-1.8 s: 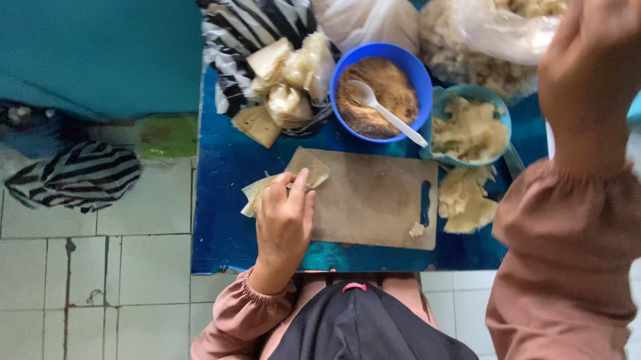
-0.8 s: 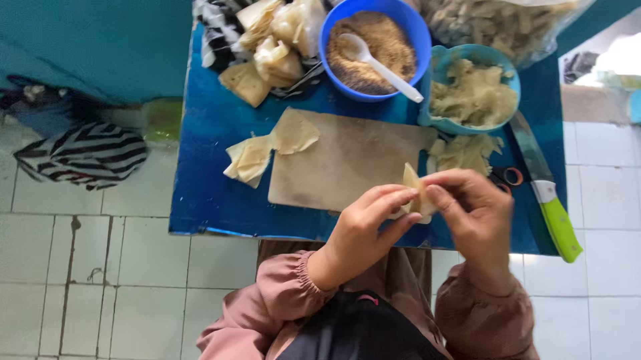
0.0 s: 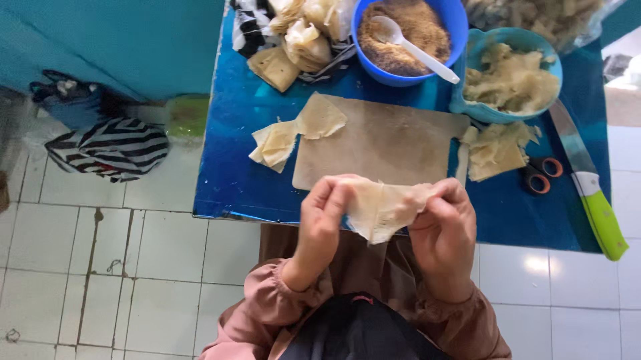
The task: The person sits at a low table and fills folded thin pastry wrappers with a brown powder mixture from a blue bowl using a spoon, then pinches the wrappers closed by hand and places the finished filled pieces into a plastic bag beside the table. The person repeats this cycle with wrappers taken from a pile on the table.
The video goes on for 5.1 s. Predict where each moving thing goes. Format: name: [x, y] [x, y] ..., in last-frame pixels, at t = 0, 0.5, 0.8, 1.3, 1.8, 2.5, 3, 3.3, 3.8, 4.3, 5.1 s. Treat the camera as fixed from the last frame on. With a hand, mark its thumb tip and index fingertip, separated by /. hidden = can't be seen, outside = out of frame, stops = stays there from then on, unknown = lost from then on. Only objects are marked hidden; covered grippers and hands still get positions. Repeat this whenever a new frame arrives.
thin pastry wrapper: [379, 208] [359, 140] [368, 159] [376, 158] [390, 144] [373, 151] stops
thin pastry wrapper: hidden [525, 179] [487, 191] stops
small pastry scrap: hidden hidden hidden hidden hidden hidden [409, 165] [388, 174] [373, 178] [375, 174] [377, 157]
left hand: [345, 185]/[359, 185] [357, 160]/[357, 151] [373, 181]/[377, 153] [358, 150]/[354, 140] [374, 143]/[384, 134] [365, 146]/[361, 115] [398, 179]/[391, 163] [372, 176]/[363, 173] [365, 154]/[368, 157] [359, 144]/[363, 151] [354, 148]/[348, 133]
right hand: [432, 202]/[432, 197] [525, 185]/[527, 186] [493, 194]/[496, 175] [540, 172]/[540, 162] [399, 146]/[400, 103] [482, 124]/[489, 124] [423, 164]/[412, 160] [401, 168]/[403, 144] [397, 172]/[393, 162] [388, 163]/[380, 160] [407, 145]/[417, 126]

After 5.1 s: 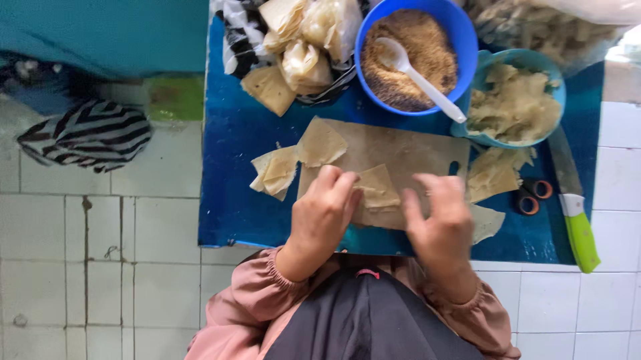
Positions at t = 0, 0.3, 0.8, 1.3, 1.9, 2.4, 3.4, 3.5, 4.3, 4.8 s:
white plastic spoon: [419, 79] [419, 79] [419, 79] [419, 79] [419, 79] [441, 70] [446, 176] [433, 195] [431, 55] [413, 64]
left hand: [359, 192]/[354, 179] [362, 190]/[350, 183] [364, 187]/[345, 184] [362, 183]/[341, 178] [360, 186]/[344, 180] [360, 190]/[351, 185] [353, 187]/[350, 183] [352, 189]/[349, 183] [366, 195]/[366, 191] [355, 196]/[370, 189]
right hand: [409, 192]/[419, 178] [472, 140]/[484, 126] [463, 140]/[479, 133] [416, 192]/[380, 161] [435, 186]/[407, 157] [474, 85]/[477, 75] [479, 179]/[462, 175] [455, 201]/[442, 193] [464, 66]/[473, 60] [391, 195]/[396, 192]

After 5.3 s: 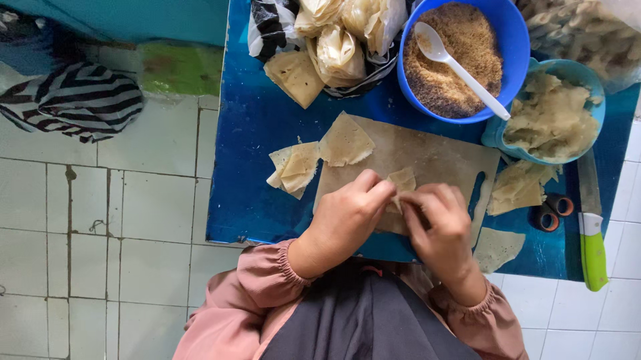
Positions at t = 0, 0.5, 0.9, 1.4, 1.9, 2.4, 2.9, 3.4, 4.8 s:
thin pastry wrapper: [401, 185] [400, 185] [404, 183] [400, 181] [401, 185] [399, 192] [410, 165] hidden hidden
thin pastry wrapper: [497, 249] [497, 249] [497, 249] [497, 249] [497, 249] [497, 249] [497, 249] [497, 249] [439, 209]
left hand: [385, 200]/[392, 193] [378, 221]/[393, 204] [390, 200]/[391, 190] [389, 189]/[380, 185] [382, 196]/[381, 189] [379, 223]/[392, 193] [372, 203]/[394, 171] [380, 200]/[395, 179] [419, 215]/[432, 202]
right hand: [406, 203]/[405, 194] [403, 208]/[407, 202] [404, 204]/[410, 200] [408, 197]/[414, 195] [408, 208]/[412, 200] [421, 224]/[416, 196] [435, 183]/[442, 167] [617, 167]/[622, 167] [425, 233]/[441, 216]

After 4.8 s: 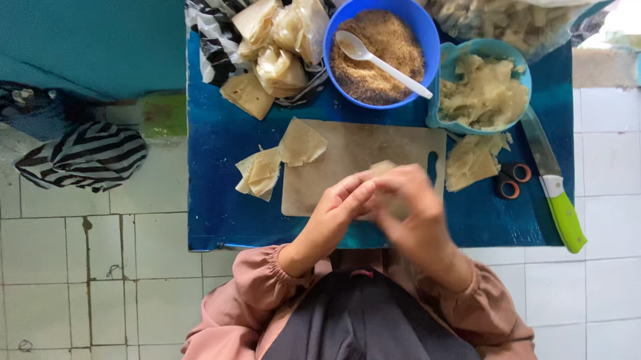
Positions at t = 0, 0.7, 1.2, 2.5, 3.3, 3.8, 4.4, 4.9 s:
thin pastry wrapper: [386, 180] [367, 170] [358, 163] stops
small pastry scrap: hidden hidden [486, 178] [374, 192] [367, 171] [359, 173] stops
left hand: [368, 188]/[382, 176] [354, 165]/[353, 148] [405, 185]/[408, 170] [366, 199]/[366, 191] [353, 172]/[351, 164] [350, 173]/[347, 162] [342, 180]/[324, 162] [343, 179]/[323, 163]
right hand: [374, 202]/[381, 182] [407, 163]/[413, 154] [496, 177]/[499, 174] [381, 195]/[387, 173] [369, 180]/[375, 173] [433, 160]/[432, 146] [438, 125]/[444, 117] [451, 119]/[450, 112]

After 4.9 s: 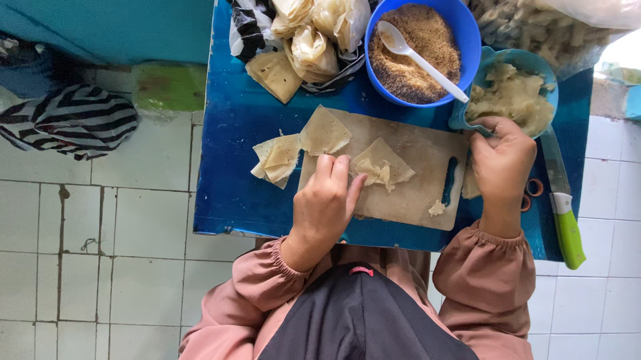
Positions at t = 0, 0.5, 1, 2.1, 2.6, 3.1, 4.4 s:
right hand: [473, 130]/[473, 123] [480, 134]/[484, 131] [494, 148]/[528, 133] [480, 138]/[490, 114] [483, 141]/[504, 127] [493, 142]/[514, 127] [472, 149]/[472, 128]

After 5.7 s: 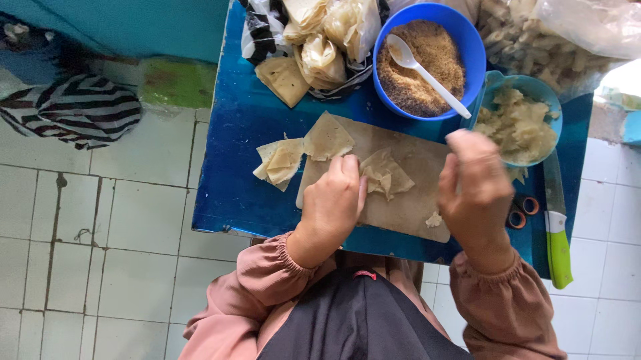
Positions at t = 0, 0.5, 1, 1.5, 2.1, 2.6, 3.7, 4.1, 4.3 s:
white plastic spoon: [426, 75] [436, 57] [444, 69] [473, 141] [399, 196] [440, 63] stops
left hand: [366, 179]/[353, 170] [369, 180]/[363, 169] [361, 178]/[352, 171] [361, 179]/[352, 175] [365, 179]/[364, 173] [375, 183]/[373, 178] [362, 190]/[373, 175] [362, 190]/[380, 176] [364, 189]/[378, 177]
right hand: [452, 154]/[455, 131] [470, 71]/[474, 64] [479, 56]/[461, 66] [537, 143]/[506, 146] [414, 233]/[410, 219] [465, 86]/[478, 74] [386, 200]/[386, 183] stops

